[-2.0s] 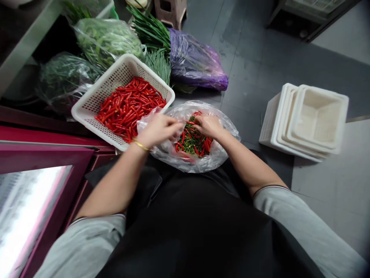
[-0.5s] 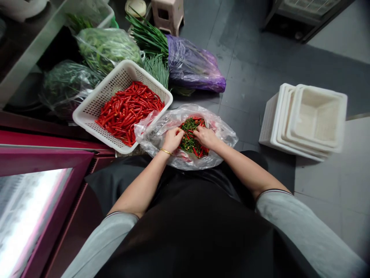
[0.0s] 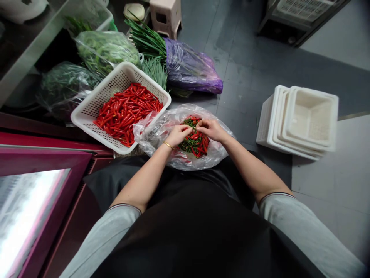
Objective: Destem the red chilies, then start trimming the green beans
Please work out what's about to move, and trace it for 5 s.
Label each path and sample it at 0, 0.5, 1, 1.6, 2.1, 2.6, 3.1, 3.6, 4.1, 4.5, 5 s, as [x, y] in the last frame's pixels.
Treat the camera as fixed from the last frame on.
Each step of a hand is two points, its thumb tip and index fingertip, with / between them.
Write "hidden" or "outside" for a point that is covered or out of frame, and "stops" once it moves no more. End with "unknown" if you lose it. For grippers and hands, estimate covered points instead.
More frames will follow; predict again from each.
handful of red chilies: hidden hidden hidden [187, 137] [174, 142] [177, 134] [181, 127] [187, 132] [174, 142] [187, 142] [180, 136]
left hand: [194, 131]/[193, 135] [172, 127]/[172, 135] [185, 131]/[183, 136] [199, 140]/[193, 143] [179, 132]/[180, 136] [190, 133]/[184, 136] [194, 123]/[189, 127] [196, 133]/[194, 138] [181, 133]/[178, 136] [197, 142]/[194, 146] [191, 134]/[188, 137]
right hand: [196, 128]/[196, 130] [189, 138]/[188, 138] [188, 137]/[189, 136] [194, 131]/[197, 134] [199, 146]/[203, 144] [197, 137]/[194, 134] [195, 129]/[199, 136] [195, 148]/[199, 156] [199, 146]/[203, 145] [191, 156]/[193, 159] [195, 144]/[194, 148]

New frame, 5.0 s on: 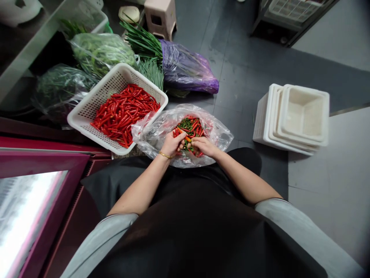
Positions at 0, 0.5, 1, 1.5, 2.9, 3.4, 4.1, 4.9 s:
handful of red chilies: [177, 134] [167, 137] [179, 128] [184, 140] [182, 141] [182, 142] [187, 138] [175, 130]
left hand: [188, 133]/[185, 136] [173, 128]/[173, 134] [191, 131]/[188, 129] [195, 142]/[190, 143] [192, 146]/[189, 144] [190, 148]/[188, 142] [186, 141]/[187, 141] [186, 133]/[183, 129]
right hand: [193, 143]/[192, 147] [201, 146]/[194, 142] [198, 127]/[196, 128] [191, 136]/[192, 138] [195, 138]/[194, 133] [191, 135]/[189, 136] [193, 138]/[193, 139] [192, 127]/[192, 128]

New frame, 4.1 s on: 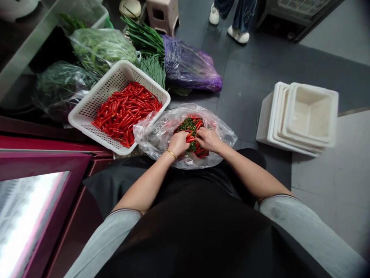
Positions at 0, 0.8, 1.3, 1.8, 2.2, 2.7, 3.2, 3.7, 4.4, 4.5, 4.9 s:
handful of red chilies: [190, 138] [177, 130] [178, 135] [187, 147] [174, 137] [175, 135] [181, 127] [172, 124] [178, 131] [187, 134] [191, 137]
left hand: [188, 141]/[189, 141] [189, 133]/[186, 129] [186, 137]/[184, 136] [192, 158]/[188, 154] [184, 138]/[183, 139] [183, 137]/[182, 134] [191, 127]/[188, 128] [186, 125]/[181, 124] [190, 135]/[185, 132] [194, 139]/[190, 133] [197, 145]/[193, 140]
right hand: [196, 138]/[195, 139] [195, 127]/[195, 128] [201, 131]/[201, 130] [192, 154]/[196, 155] [192, 135]/[195, 131] [194, 130]/[195, 130] [192, 133]/[192, 132] [193, 140]/[196, 136] [191, 133]/[196, 134] [193, 126]/[194, 133] [198, 128]/[199, 133]

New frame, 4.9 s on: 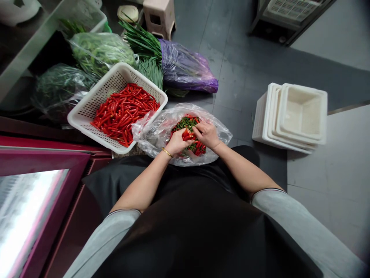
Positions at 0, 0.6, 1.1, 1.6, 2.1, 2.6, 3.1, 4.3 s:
handful of red chilies: [188, 135] [165, 127] [173, 133] [182, 131] [179, 133] [181, 134] hidden hidden
left hand: [194, 142]/[190, 138] [176, 129]/[172, 130] [182, 135]/[176, 137] [191, 138]/[186, 136] [188, 132]/[185, 133] [191, 139]/[184, 133] unknown
right hand: [194, 127]/[195, 132] [200, 134]/[201, 135] [194, 142]/[195, 138] [191, 135]/[192, 134] [190, 127]/[193, 130] [190, 127]/[196, 135] [199, 128]/[198, 128] [194, 131]/[193, 133]

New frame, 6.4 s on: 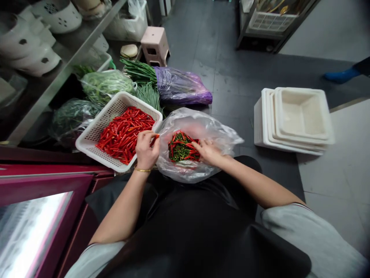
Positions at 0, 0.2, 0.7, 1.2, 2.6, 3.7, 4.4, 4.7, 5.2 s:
clear plastic bag of chilies: [195, 145] [204, 149] [196, 145] stops
handful of red chilies: hidden hidden hidden hidden [176, 144] [183, 147] [176, 147] [172, 145] [182, 150]
left hand: [161, 139]/[160, 136] [179, 151]/[181, 150] [187, 171]/[185, 172] [188, 145]/[189, 146] [183, 147]/[186, 144] [191, 152]/[187, 153] [184, 151]/[181, 151] [178, 146]/[181, 145] [190, 145]/[187, 149]
right hand: [198, 156]/[190, 142] [225, 158]/[221, 144] [195, 152]/[196, 151] [196, 143]/[193, 143] [193, 141]/[192, 141] [189, 144]/[192, 146] [188, 144]/[193, 147] [187, 144]/[189, 144] [189, 139]/[189, 136]

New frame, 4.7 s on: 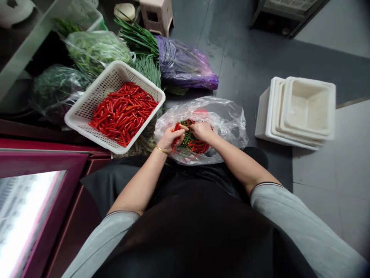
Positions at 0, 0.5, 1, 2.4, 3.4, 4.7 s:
handful of red chilies: [177, 129] [188, 135] [179, 130] [184, 137] [177, 134] [186, 135]
left hand: [184, 130]/[186, 129] [198, 130]/[193, 134] [188, 133]/[183, 132] [192, 134]/[187, 136] [180, 128]/[182, 127] [195, 137]/[191, 135]
right hand: [192, 130]/[193, 130] [196, 123]/[195, 121] [196, 133]/[198, 134] [197, 135]/[196, 134] [192, 136]/[191, 134] [193, 129]/[194, 129]

